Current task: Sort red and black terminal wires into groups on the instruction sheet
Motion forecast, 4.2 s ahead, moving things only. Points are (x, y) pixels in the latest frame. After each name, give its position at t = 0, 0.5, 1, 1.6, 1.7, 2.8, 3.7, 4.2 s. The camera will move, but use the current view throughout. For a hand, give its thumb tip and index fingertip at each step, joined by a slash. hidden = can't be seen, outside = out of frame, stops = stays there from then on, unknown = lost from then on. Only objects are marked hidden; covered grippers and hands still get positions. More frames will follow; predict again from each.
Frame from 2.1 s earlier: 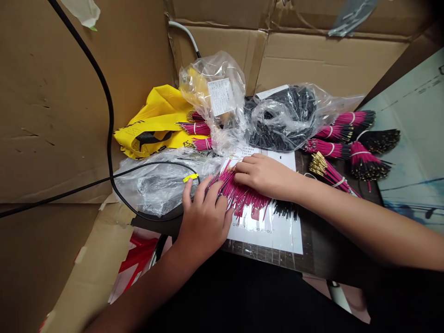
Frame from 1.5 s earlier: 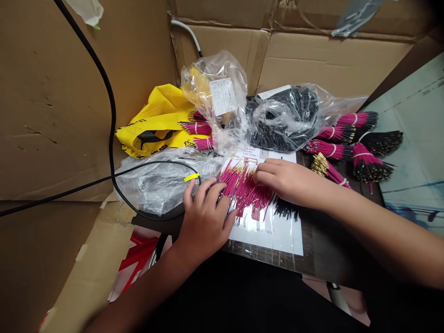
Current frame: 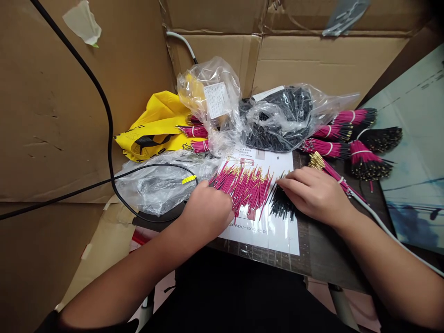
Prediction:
pile of loose red terminal wires: (244, 188) (244, 188) (244, 188) (235, 189) (234, 187) (234, 187) (236, 190) (236, 193)
left hand: (225, 205)/(220, 213) (258, 211)/(253, 218) (235, 210)/(229, 193) (239, 220)/(237, 199) (236, 219)/(236, 198) (229, 207)/(230, 192) (227, 203)/(226, 192) (224, 202)/(223, 194)
right hand: (283, 186)/(278, 182) (273, 205)/(264, 199) (297, 193)/(284, 187) (243, 197)/(235, 181) (245, 196)/(238, 181) (242, 196)/(235, 181) (235, 177)/(233, 175) (227, 181)/(234, 179)

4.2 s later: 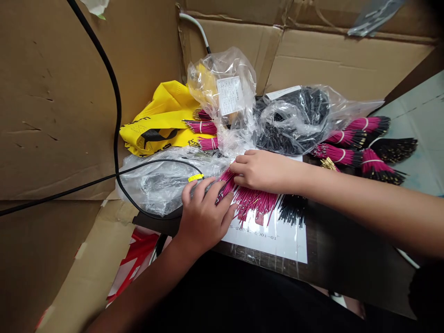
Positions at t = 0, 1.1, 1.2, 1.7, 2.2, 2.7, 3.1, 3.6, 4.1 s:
left hand: (233, 204)/(233, 196) (214, 208)/(216, 176) (213, 208)/(217, 178) (223, 206)/(227, 204) (231, 206)/(231, 205) (232, 207)/(231, 204) (230, 206)/(231, 193) (240, 213)/(239, 199) (240, 213)/(242, 198)
right hand: (237, 182)/(244, 181) (236, 192)/(239, 194) (235, 192)/(238, 194) (239, 180)/(243, 182) (241, 178)/(247, 178) (240, 187)/(243, 188) (257, 184)/(264, 185) (294, 192)/(288, 190) (289, 206)/(287, 198)

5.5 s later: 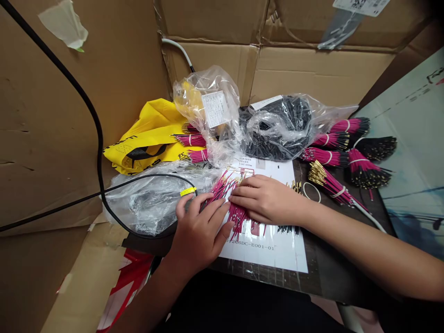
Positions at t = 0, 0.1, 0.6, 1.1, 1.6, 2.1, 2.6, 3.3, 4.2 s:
pile of loose red terminal wires: (238, 204) (238, 204) (240, 207) (242, 208) (243, 210) (244, 212) (241, 209) (245, 201) (245, 201)
left hand: (231, 221)/(232, 207) (228, 219)/(229, 207) (221, 213)/(222, 204) (219, 211)/(221, 203) (210, 208)/(219, 200) (209, 207)/(213, 199) (199, 206)/(206, 202) (208, 207)/(211, 206) (221, 202)/(218, 206)
right hand: (244, 210)/(230, 200) (244, 208)/(231, 199) (237, 200)/(229, 196) (238, 202)/(232, 199) (227, 200)/(225, 199) (220, 204)/(226, 203) (220, 210)/(223, 211) (246, 216)/(242, 211) (310, 218)/(300, 213)

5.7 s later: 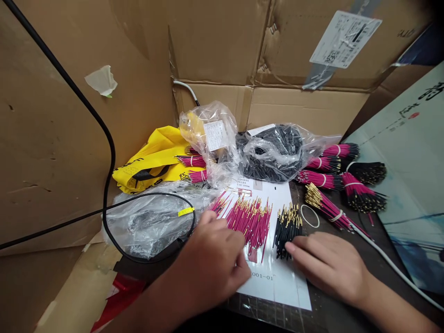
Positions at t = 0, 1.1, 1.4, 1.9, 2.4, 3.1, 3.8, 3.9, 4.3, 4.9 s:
pile of loose red terminal wires: (247, 222) (238, 231) (238, 232) (242, 231) (240, 232) (244, 225) (241, 227) (241, 231) (238, 230) (244, 227)
left hand: (239, 248)/(233, 260) (223, 243)/(223, 228) (218, 244)/(218, 236) (227, 258)/(228, 239) (199, 232)/(201, 230) (202, 225)/(202, 232) (198, 227)/(197, 234) (196, 228)/(194, 234) (194, 233)/(196, 241) (207, 230)/(205, 232)
right hand: (300, 249)/(284, 242) (236, 224)/(226, 216) (234, 222)/(227, 217) (224, 209)/(229, 210) (221, 213)/(223, 214) (314, 234)/(295, 227) (255, 215)/(246, 212) (237, 214)/(232, 212) (224, 212)/(218, 207) (302, 217)/(299, 220)

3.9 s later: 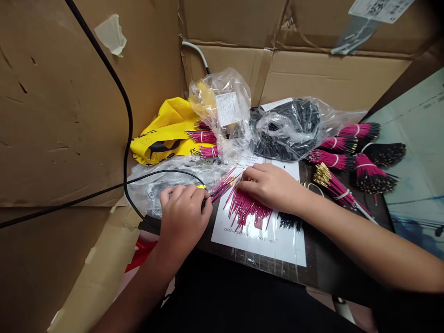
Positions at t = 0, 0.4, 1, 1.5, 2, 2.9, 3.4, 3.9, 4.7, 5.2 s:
pile of loose red terminal wires: (248, 202) (247, 200) (252, 198) (252, 198) (247, 201) (248, 201) (254, 195) stops
single black terminal wire: hidden hidden hidden hidden hidden (227, 187) (312, 217) (312, 217) (319, 204) (308, 218)
left hand: (207, 197)/(206, 202) (206, 201)/(208, 207) (217, 199)/(215, 201) (219, 194)/(218, 197) (216, 192)/(215, 199) (215, 194)/(214, 200) (221, 195)/(221, 193) (222, 200)/(223, 201) (247, 205)/(251, 199) (281, 213)/(279, 210)
right hand: (246, 187)/(240, 185) (234, 183)/(228, 179) (309, 191)/(305, 194) (265, 176)/(260, 177) (231, 180)/(233, 182) (232, 184)/(234, 184) (297, 186)/(297, 193) (324, 209)/(317, 202) (335, 201)/(328, 199) (325, 213)/(316, 209)

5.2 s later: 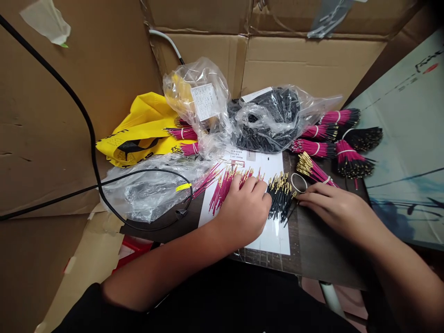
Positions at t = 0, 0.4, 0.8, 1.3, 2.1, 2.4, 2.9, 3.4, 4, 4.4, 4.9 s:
pile of loose red terminal wires: (234, 189) (234, 189) (235, 192) (227, 196) (229, 197) (230, 198) (229, 198) (229, 200) (233, 192) (233, 192) (230, 197)
left hand: (263, 206)/(262, 204) (270, 207)/(268, 202) (216, 209)/(223, 202) (197, 204)/(204, 194) (199, 191)/(199, 191) (187, 189)/(196, 187) (192, 184)/(192, 184) (183, 177)/(184, 178) (192, 182)/(197, 180) (199, 186)/(202, 180) (204, 190)/(205, 186)
right hand: (307, 203)/(299, 200) (304, 193)/(294, 186) (252, 189)/(244, 179) (221, 201)/(213, 184) (213, 176)/(214, 178) (209, 180)/(211, 179) (208, 184)/(207, 183) (209, 185)/(209, 185) (291, 184)/(275, 183) (302, 201)/(286, 195) (221, 180)/(214, 177)

